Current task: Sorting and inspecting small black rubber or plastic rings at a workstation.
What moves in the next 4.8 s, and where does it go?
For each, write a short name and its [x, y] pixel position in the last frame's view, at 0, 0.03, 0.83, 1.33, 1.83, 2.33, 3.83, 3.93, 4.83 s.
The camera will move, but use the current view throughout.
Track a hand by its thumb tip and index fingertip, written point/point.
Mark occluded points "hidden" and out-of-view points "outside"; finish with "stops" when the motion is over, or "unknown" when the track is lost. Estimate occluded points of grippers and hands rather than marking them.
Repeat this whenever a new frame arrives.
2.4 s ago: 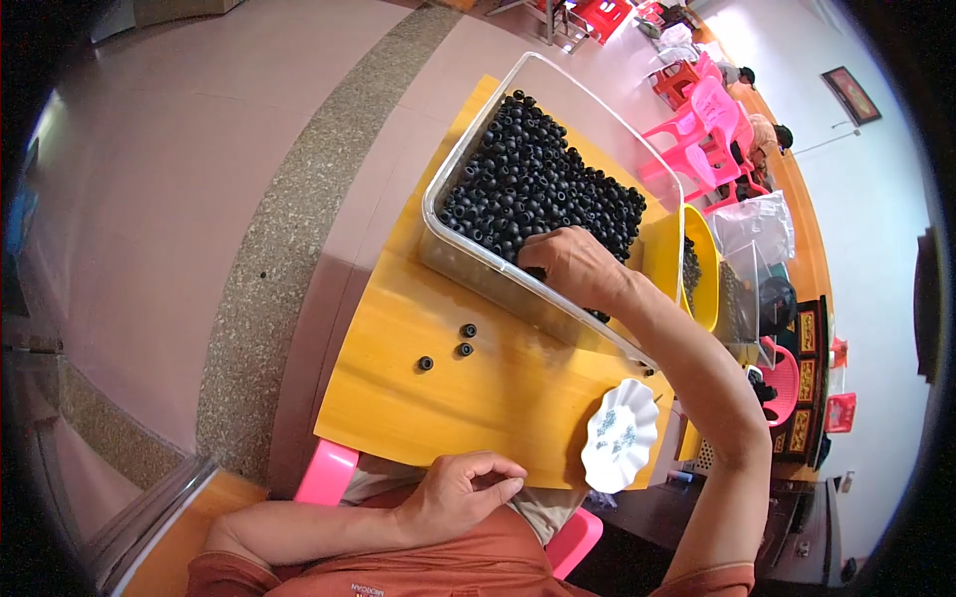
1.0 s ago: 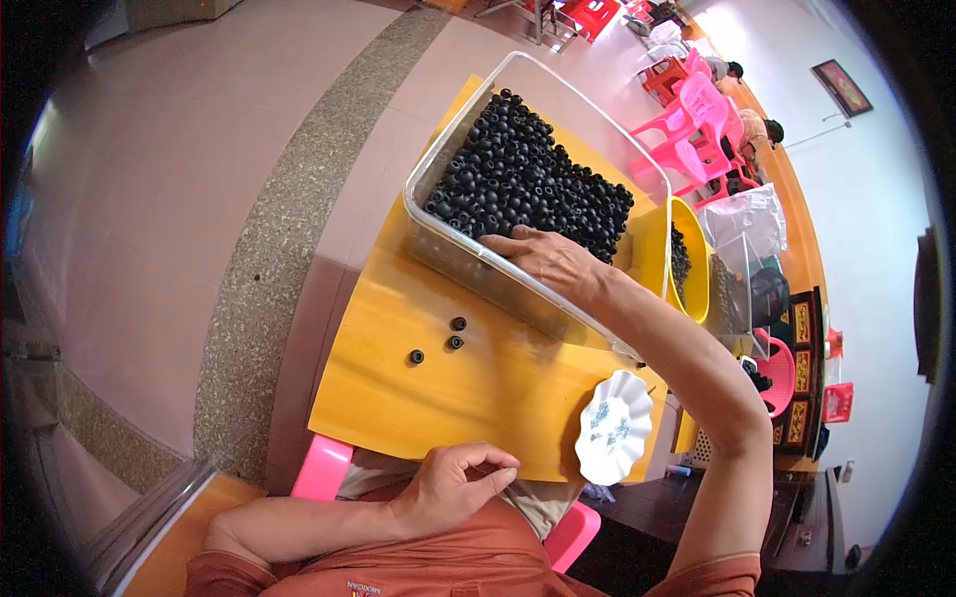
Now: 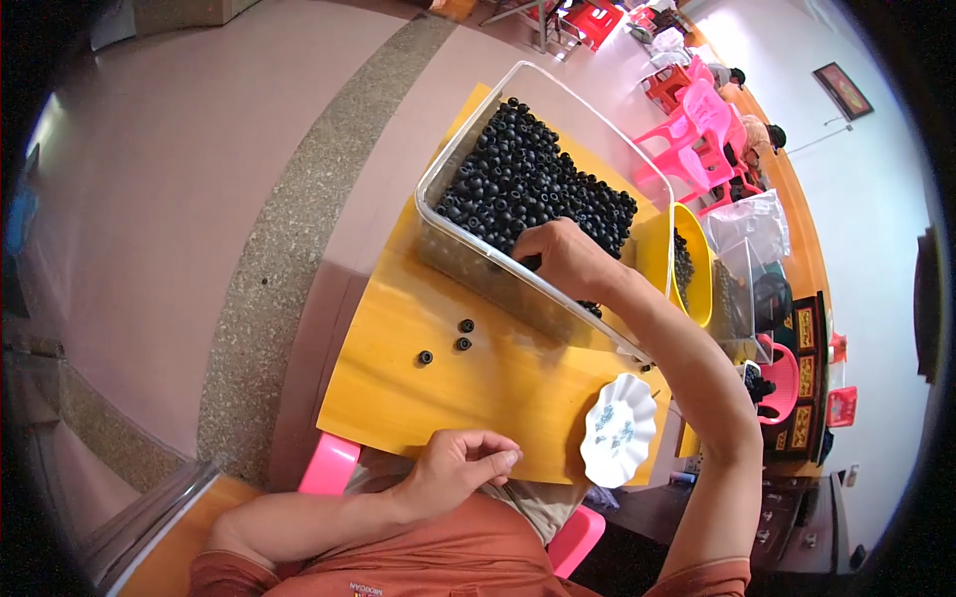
handful of black rings: [532, 261] [533, 261] [651, 216] [603, 215] [571, 219] [538, 191] [558, 196] [552, 196] [567, 213]
left hand: [512, 462]/[517, 459] [511, 458]/[516, 456] [584, 299]/[590, 292] [566, 173]/[612, 184] [545, 170]/[576, 181] [514, 143]/[543, 156] [551, 154]/[557, 155] [548, 153]/[553, 154] [553, 166]/[571, 171]
right hand: [525, 274]/[516, 267] [529, 275]/[518, 266] [627, 228]/[618, 215] [594, 223]/[578, 205] [610, 174]/[602, 166] [513, 273]/[496, 257] [528, 261]/[510, 233] [548, 246]/[542, 237] [579, 207]/[564, 191]

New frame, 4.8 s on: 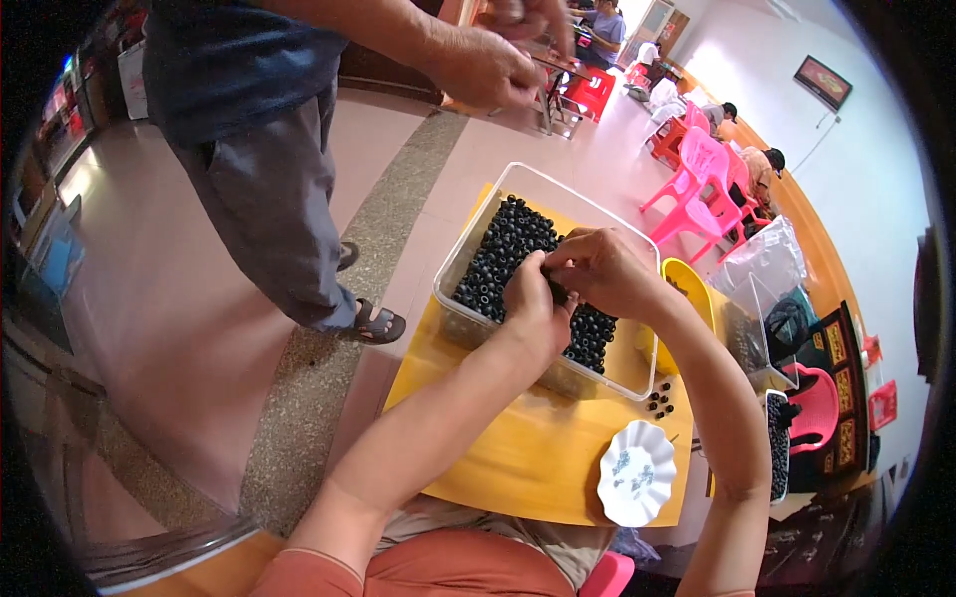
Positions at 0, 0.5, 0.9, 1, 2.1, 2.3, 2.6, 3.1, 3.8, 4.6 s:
handful of black rings: [556, 287] [551, 271] [538, 272] [537, 269] hidden hidden hidden hidden hidden hidden
left hand: [541, 249]/[556, 251] [539, 235]/[547, 246] [535, 227]/[537, 252] [537, 230]/[537, 257] [546, 450]/[525, 446] [547, 450]/[527, 446] [545, 451]/[527, 446] [546, 451]/[531, 443] [542, 450]/[534, 441] [538, 451]/[535, 443]
right hand: [561, 280]/[548, 269] [618, 278]/[615, 267] [660, 396]/[664, 383] [652, 418]/[657, 405] [614, 504]/[620, 499] stops

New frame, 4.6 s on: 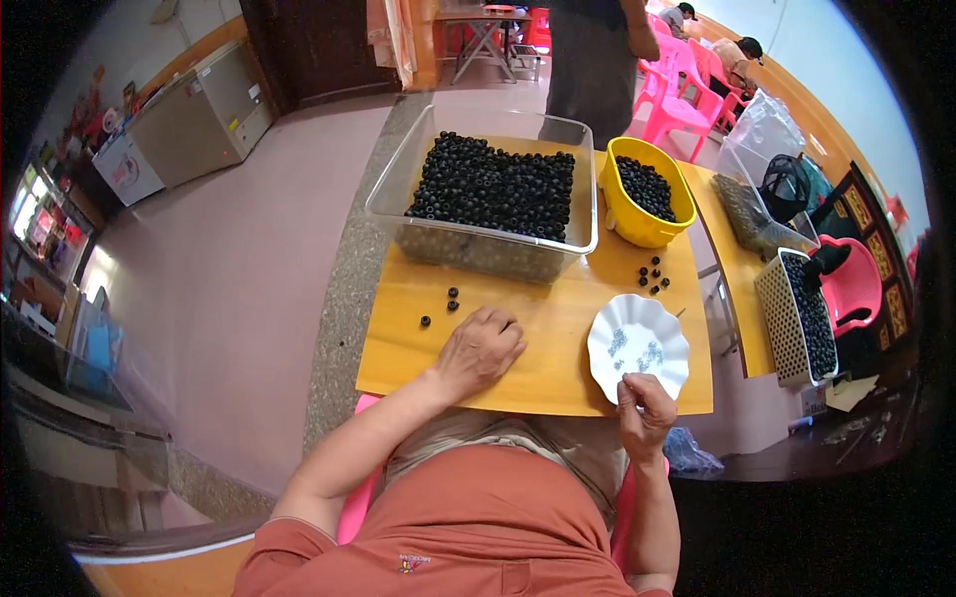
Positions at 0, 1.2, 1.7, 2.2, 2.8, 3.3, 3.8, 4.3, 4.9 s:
small black ring: hidden hidden [507, 348] [507, 348] [512, 353] [501, 356] [513, 364] [507, 395] [498, 400]
left hand: [520, 345]/[515, 336] [512, 361]/[506, 327] [489, 373]/[477, 328] [477, 384]/[468, 344] [478, 383]/[471, 359] [478, 382]/[474, 368] [483, 385]/[479, 376] [494, 394]/[494, 382] [494, 399]/[498, 391]
right hand: [625, 386]/[626, 379] [623, 385]/[625, 379] [618, 389]/[621, 383] [531, 378]/[530, 360] [521, 360]/[524, 350] [512, 367]/[516, 347] [513, 370]/[521, 360] [507, 407]/[513, 392] [499, 414]/[498, 392]

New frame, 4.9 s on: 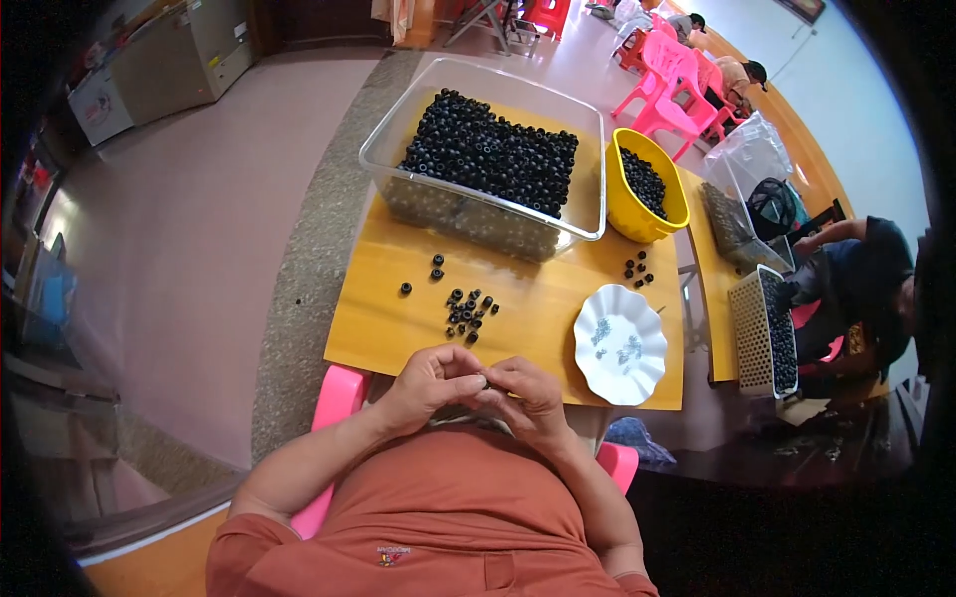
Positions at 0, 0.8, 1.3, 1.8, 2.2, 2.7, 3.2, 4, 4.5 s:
right hand: [482, 396]/[484, 373] [485, 393]/[490, 371] [518, 393]/[525, 383] [629, 368]/[634, 353] [624, 367]/[628, 360] [622, 364]/[625, 364] [617, 364]/[623, 364] [616, 359]/[619, 351] [620, 358]/[614, 351]

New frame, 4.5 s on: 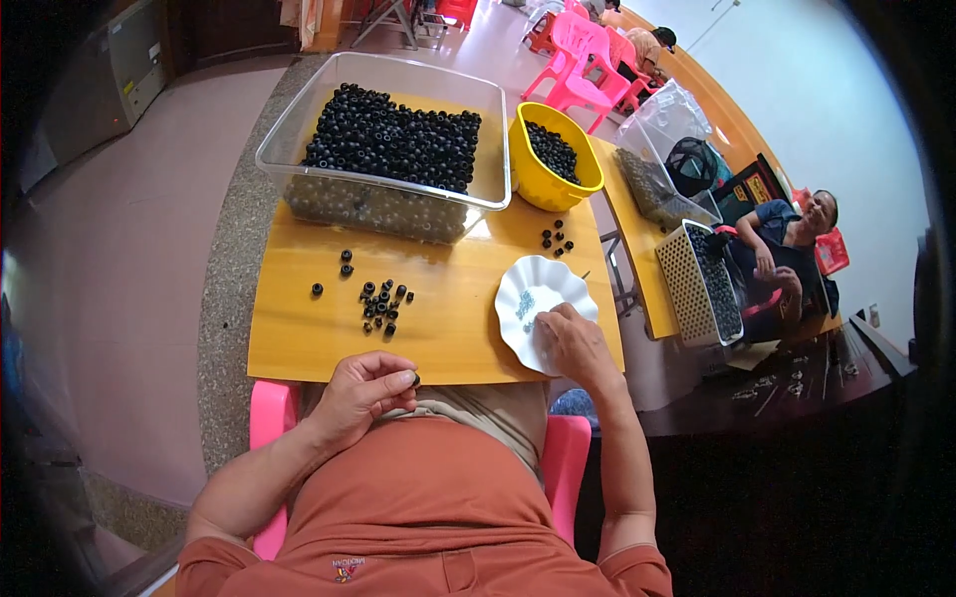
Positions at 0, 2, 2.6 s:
small black ring: [415, 379] [554, 329] [561, 330]
left hand: [403, 374]/[410, 369] [538, 331]/[536, 333] [565, 326]/[557, 337]

